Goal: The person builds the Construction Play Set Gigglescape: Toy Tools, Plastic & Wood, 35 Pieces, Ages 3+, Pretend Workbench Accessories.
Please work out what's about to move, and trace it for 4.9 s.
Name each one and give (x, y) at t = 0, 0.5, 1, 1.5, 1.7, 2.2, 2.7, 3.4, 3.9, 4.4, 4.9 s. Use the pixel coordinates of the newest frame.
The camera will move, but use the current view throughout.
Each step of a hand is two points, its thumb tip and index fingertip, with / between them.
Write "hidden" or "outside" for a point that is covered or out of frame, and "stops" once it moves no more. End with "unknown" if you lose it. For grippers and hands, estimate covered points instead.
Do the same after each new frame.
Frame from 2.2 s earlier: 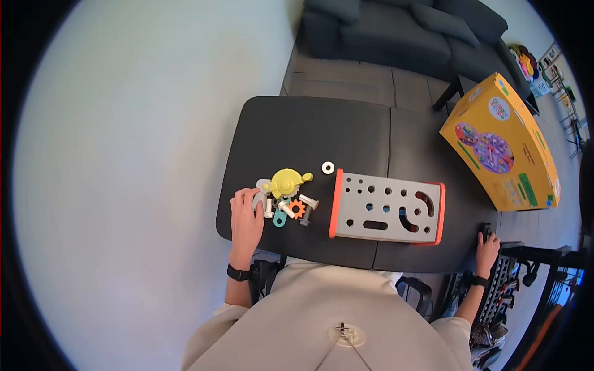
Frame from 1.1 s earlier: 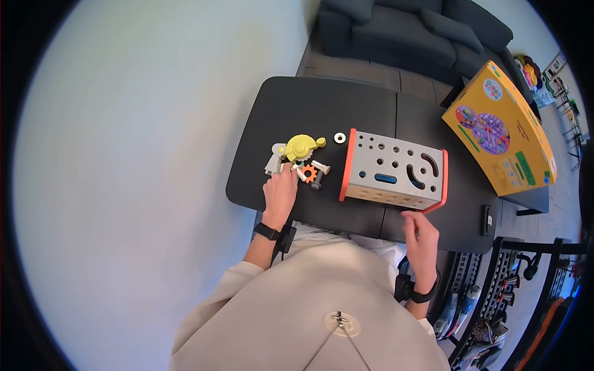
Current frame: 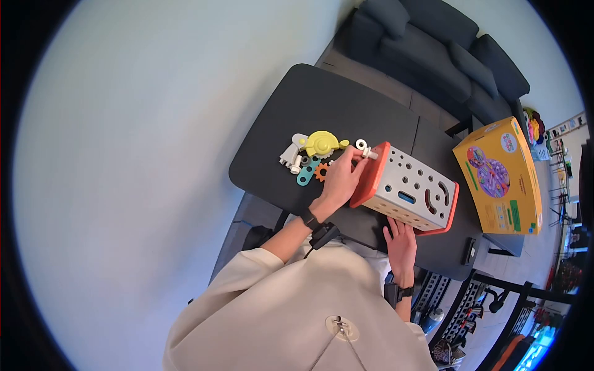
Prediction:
wooden toy toolbox with red ends and blue handle: (407, 189) (417, 191) (416, 188) (416, 192) (416, 192) (416, 192) (416, 192) (414, 192) (418, 194) (421, 186) (418, 187)
white toy bolt: (369, 154) (380, 152) (373, 164) (380, 168) stops
white toy nut: (361, 144) (361, 144) (361, 144) (355, 173) (353, 185) (345, 216) (357, 224) (382, 193) (382, 179) (380, 169) (378, 170)
left hand: (364, 159)/(360, 152) (372, 165)/(375, 148) (367, 172)/(369, 158) (360, 150)/(364, 142) (364, 153)/(364, 149) (351, 217)/(343, 219) (364, 221)/(357, 222) (366, 201)/(365, 178) (373, 206)/(371, 180) (380, 189)/(372, 157) (372, 162)/(370, 156)
right hand: (409, 222)/(402, 210) (436, 212)/(424, 202) (442, 195)/(428, 189) (408, 227)/(398, 224) (400, 228)/(391, 225) (353, 230)/(360, 218) (365, 229)/(369, 220) (387, 197)/(394, 190) (388, 184)/(392, 179) (390, 176)/(392, 172) (390, 172)/(389, 172)

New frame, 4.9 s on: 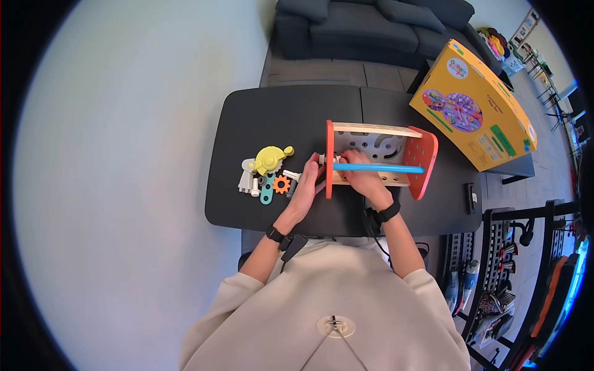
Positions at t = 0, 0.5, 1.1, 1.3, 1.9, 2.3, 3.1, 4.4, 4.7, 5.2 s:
wooden toy toolbox with red ends and blue handle: (379, 160) (379, 174) stops
white toy bolt: (322, 160) (323, 168) (325, 177) (325, 179) (323, 185) stops
left hand: (312, 159)/(316, 152) (326, 174)/(323, 157) (321, 167)/(322, 166) (319, 170)/(319, 174) (316, 178)/(318, 174) (317, 175)/(317, 178) (316, 178)/(316, 182) (319, 182)/(317, 176) (317, 178)/(315, 176) (318, 178)/(320, 182)
right hand: (342, 158)/(343, 157) (343, 167)/(343, 160) (342, 172)/(343, 169) (342, 180)/(343, 175) (340, 181)/(340, 174) stops

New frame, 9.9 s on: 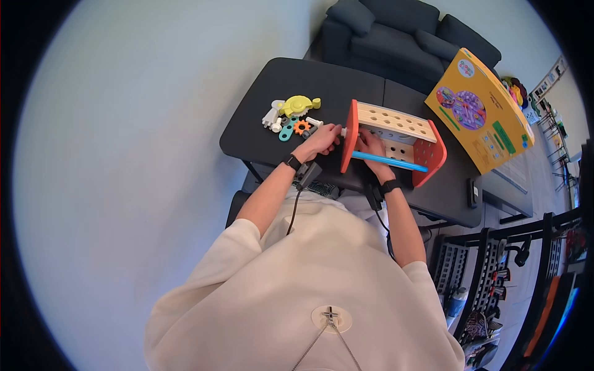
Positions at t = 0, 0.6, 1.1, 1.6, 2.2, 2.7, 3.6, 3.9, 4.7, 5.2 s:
wooden toy toolbox with red ends and blue handle: (393, 142) (393, 142) (393, 142) (392, 140) (382, 121) (382, 119) (382, 119) (382, 119) (386, 118) (387, 105)
white toy bolt: (343, 132) (344, 132) (399, 60) stops
gray toy bolt: (309, 132) (309, 132) (309, 132) (309, 132) (311, 133) (313, 134) (396, 147) (395, 146) (402, 136) (417, 133)
left hand: (343, 126)/(342, 134) (344, 124)/(344, 136) (335, 125)/(336, 130) (354, 111)/(362, 116) (329, 135)/(338, 114) (305, 139)/(309, 130) (345, 151)/(347, 135) (335, 155)/(328, 129) (338, 141)/(335, 127) (372, 105)/(370, 92)
right hand: (353, 133)/(355, 129) (353, 133)/(354, 128) (375, 175)/(374, 162) (441, 138)/(429, 137) (413, 155)/(417, 141) (403, 164)/(406, 153) (399, 159)/(399, 149) (397, 154)/(400, 144) (404, 139)/(421, 119) (415, 137)/(433, 124)

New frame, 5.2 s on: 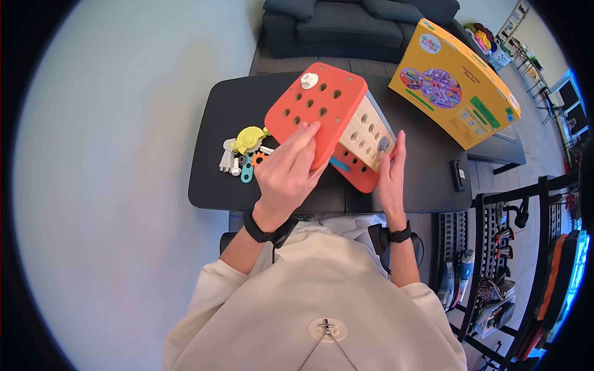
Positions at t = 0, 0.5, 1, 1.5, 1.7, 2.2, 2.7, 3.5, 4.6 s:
wooden toy toolbox with red ends and blue handle: (340, 128) (347, 137) (362, 134) (359, 135) (361, 135) (358, 137) stops
gray toy bolt: (383, 145) (368, 148) (375, 141) (373, 143) (372, 143) (371, 143) (371, 143) (370, 144) (386, 148)
gray toy nut: hidden hidden hidden hidden hidden (240, 158) (342, 153) (362, 151) (373, 146)
left hand: (319, 146)/(311, 138) (383, 119)/(370, 101) (251, 124)/(258, 112) (242, 163)/(239, 154) (242, 161)/(236, 152) (244, 160)/(237, 152) (341, 158)/(341, 145) (360, 149)/(357, 144) (367, 148)/(367, 136)
right hand: (381, 152)/(400, 129) (368, 162)/(387, 138) (381, 155)/(391, 135) (377, 156)/(380, 140) (378, 155)/(381, 139) (377, 155)/(382, 137) (377, 154)/(383, 135) (374, 156)/(385, 139) (371, 165)/(390, 146)

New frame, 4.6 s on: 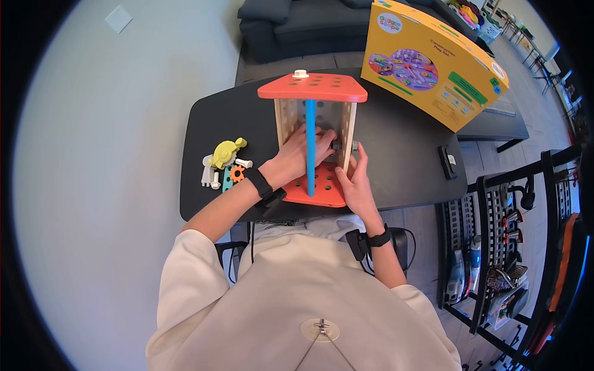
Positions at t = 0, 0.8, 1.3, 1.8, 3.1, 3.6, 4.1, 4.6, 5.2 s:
left hand: (332, 149)/(330, 136) (333, 152)/(335, 139) (331, 152)/(332, 140) (332, 152)/(333, 141) (333, 155)/(333, 144) (333, 154)/(333, 143) (334, 156)/(338, 142) stops
right hand: (338, 166)/(359, 142) (340, 171)/(363, 143) (340, 171)/(362, 143) (364, 153)/(361, 142) (364, 150)/(361, 145) (360, 144)/(358, 149) (357, 145)/(357, 150) stops

